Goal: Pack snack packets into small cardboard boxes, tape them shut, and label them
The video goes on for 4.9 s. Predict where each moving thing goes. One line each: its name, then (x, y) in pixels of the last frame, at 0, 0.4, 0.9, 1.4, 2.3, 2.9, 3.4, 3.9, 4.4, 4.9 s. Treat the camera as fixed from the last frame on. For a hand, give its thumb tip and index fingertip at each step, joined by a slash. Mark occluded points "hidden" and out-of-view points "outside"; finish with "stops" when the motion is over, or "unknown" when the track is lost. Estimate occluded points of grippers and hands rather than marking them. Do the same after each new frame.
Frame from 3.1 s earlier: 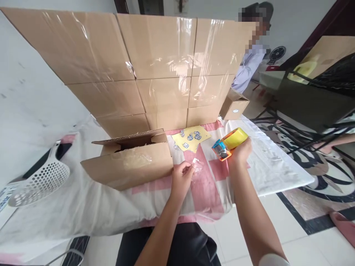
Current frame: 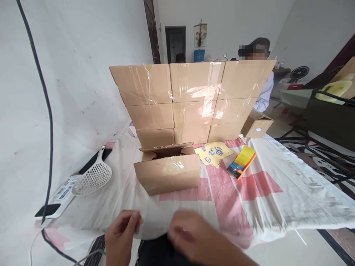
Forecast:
strip of clear tape: (153, 225) (162, 169) (180, 160) (184, 158) (180, 157) (178, 158) (176, 163) (173, 169) (177, 166) (177, 166)
left hand: (140, 210)/(139, 219) (154, 164)/(154, 171) (176, 157)/(176, 159) (183, 158)/(183, 158) (165, 165)/(170, 159) (164, 164)/(169, 159) (164, 164)/(170, 159) stops
right hand: (179, 212)/(174, 217) (190, 157)/(187, 139) (190, 159)/(183, 152) (188, 152)/(186, 157) unknown

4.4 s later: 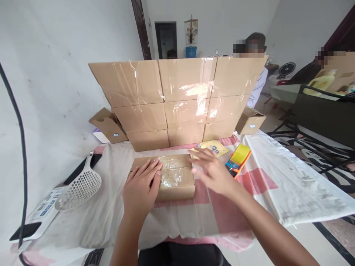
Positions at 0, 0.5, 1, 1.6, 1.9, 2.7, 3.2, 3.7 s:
small blue and white label sticker: hidden hidden (205, 153) (193, 172) (193, 173) (193, 177) stops
right hand: (194, 164)/(189, 157) (210, 155)/(205, 153) (208, 156)/(206, 159) (198, 172)/(194, 177) (195, 172)/(194, 170) (198, 183)/(191, 183) (197, 183)/(188, 176) (196, 186)/(188, 184)

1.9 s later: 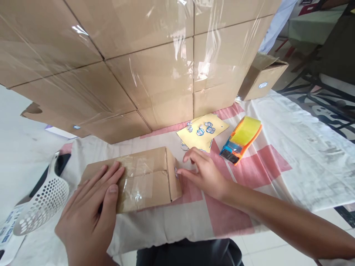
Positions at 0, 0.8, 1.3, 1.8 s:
right hand: (180, 170)/(179, 165) (185, 184)/(174, 185) (182, 186)/(171, 174) (182, 188)/(172, 185)

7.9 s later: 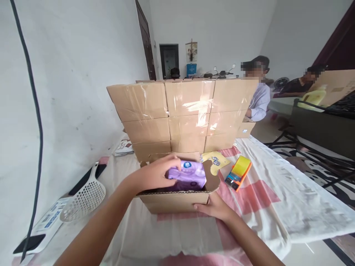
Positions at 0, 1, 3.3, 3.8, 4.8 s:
small cardboard box: (184, 188) (176, 188) (167, 180) stops
orange and blue tape dispenser with yellow roll: (239, 173) (239, 173) (227, 178) (228, 177) (226, 179)
purple snack packet: (187, 175) (177, 172) stops
left hand: (171, 178)/(177, 172) (153, 182)/(139, 167) (229, 186)/(229, 192) (227, 188)/(230, 190) (228, 194)/(228, 200)

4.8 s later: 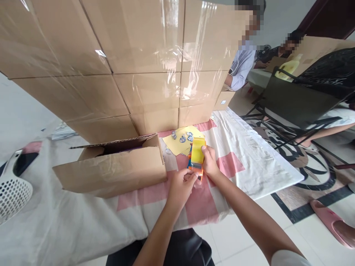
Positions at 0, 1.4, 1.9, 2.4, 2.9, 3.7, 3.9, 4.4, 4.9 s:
small cardboard box: (114, 168) (114, 168) (114, 168) (114, 168) (114, 168) (124, 172) (123, 172) (121, 173) (119, 173)
orange and blue tape dispenser with yellow roll: (197, 157) (204, 157) (214, 155) (208, 153) stops
strip of clear tape: (196, 176) (199, 186) (194, 180) (190, 183) (180, 196) (124, 152) (121, 149) (128, 151) (119, 158)
left hand: (198, 171)/(197, 177) (196, 185)/(194, 196) (190, 182)/(189, 191) (188, 184)/(187, 191) (176, 200)/(180, 205) (103, 162)/(119, 154) (100, 167)/(118, 157) (100, 169)/(117, 156) (99, 167)/(115, 155)
right hand: (201, 144)/(194, 151) (214, 135)/(200, 142) (227, 134)/(213, 138) (213, 138)/(209, 143) (179, 198)/(176, 203) (105, 161)/(126, 161) (103, 159)/(122, 159) (132, 147)/(136, 151) (106, 159)/(120, 169)

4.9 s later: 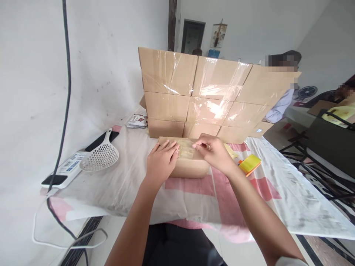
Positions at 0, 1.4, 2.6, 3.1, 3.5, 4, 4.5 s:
small blue and white label sticker: hidden hidden hidden (216, 145) (217, 149) (208, 157) (207, 157)
right hand: (194, 144)/(197, 153) (187, 155)/(183, 145) (208, 149)/(209, 147) (218, 147)/(218, 147) (218, 149)/(217, 149) (210, 158)/(208, 157) (209, 160)/(206, 163)

